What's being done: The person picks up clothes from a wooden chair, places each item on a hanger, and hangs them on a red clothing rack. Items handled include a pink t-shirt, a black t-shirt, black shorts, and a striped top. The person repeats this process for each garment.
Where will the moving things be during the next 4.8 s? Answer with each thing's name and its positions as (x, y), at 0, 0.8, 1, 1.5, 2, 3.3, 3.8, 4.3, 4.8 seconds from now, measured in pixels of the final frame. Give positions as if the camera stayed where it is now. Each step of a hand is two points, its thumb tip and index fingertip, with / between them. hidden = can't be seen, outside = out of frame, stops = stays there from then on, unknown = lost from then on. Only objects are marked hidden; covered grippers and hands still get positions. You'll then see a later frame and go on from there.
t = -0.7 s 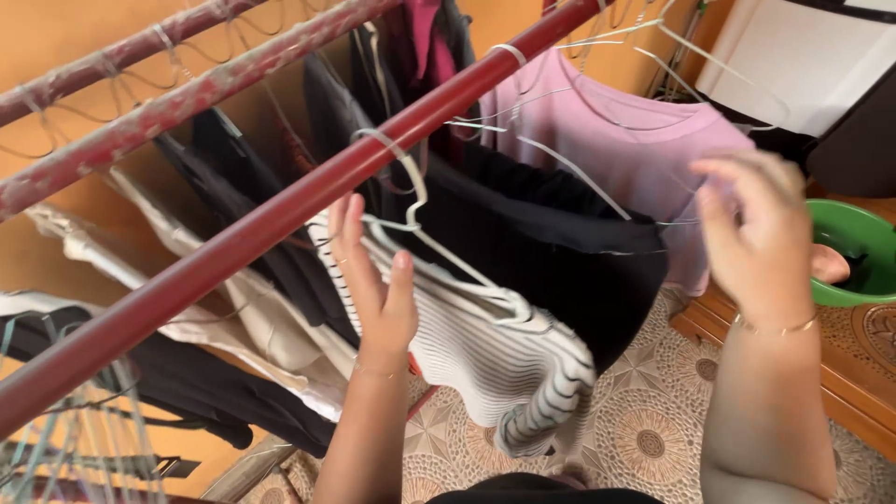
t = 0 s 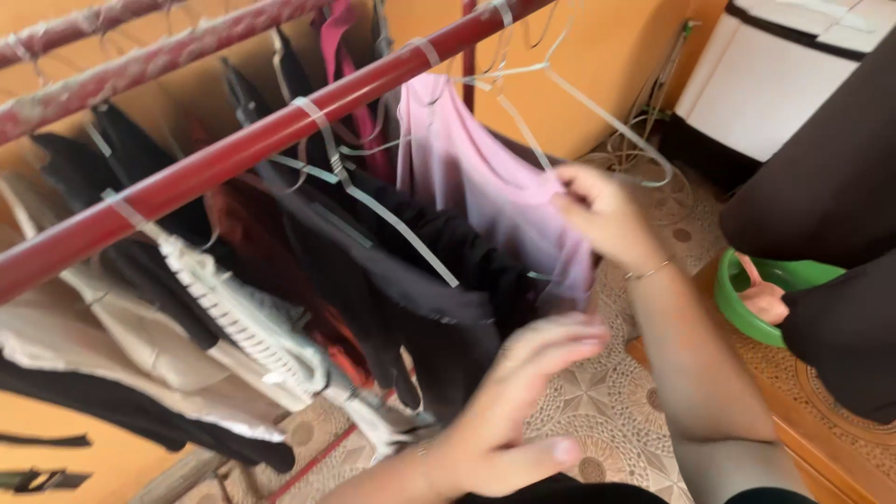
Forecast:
pink t-shirt on hanger: (497, 210) (543, 180) stops
black shorts on wire hanger: (469, 252) (469, 252) (438, 214) (474, 241) (478, 238) (380, 183) stops
black t-shirt on hanger: (413, 322) (413, 322) (413, 322) (413, 322) (413, 322) (470, 284) (441, 223) stops
striped top on hanger: (280, 350) (280, 350) (280, 350) (280, 350) (280, 350) (280, 350) (280, 350) (349, 357) (410, 339)
left hand: (577, 444)/(591, 338) (602, 291)/(548, 212) (584, 324)/(510, 217) (509, 321)/(428, 231) (488, 328)/(407, 247) (458, 367)/(363, 297) (344, 384)/(238, 329) (350, 263)/(274, 214) (428, 238)/(353, 167)
right hand: (561, 201)/(553, 166) (559, 179)/(558, 145) (477, 238)/(458, 186) (492, 184)/(472, 148) (509, 177)/(491, 146) (452, 180)/(421, 154) (368, 359)/(337, 275) (374, 350)/(341, 289) (432, 303)/(405, 244)

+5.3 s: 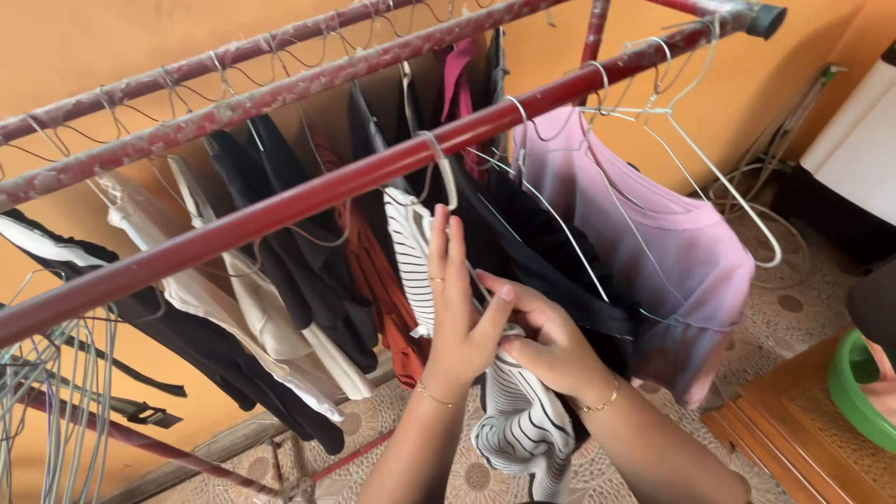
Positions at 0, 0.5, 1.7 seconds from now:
striped top on hanger: (497, 364) (484, 372) (488, 348)
left hand: (514, 290)/(459, 219) (510, 340)/(452, 269) outside
right hand: (505, 349)/(486, 283) (512, 366)/(496, 304) outside

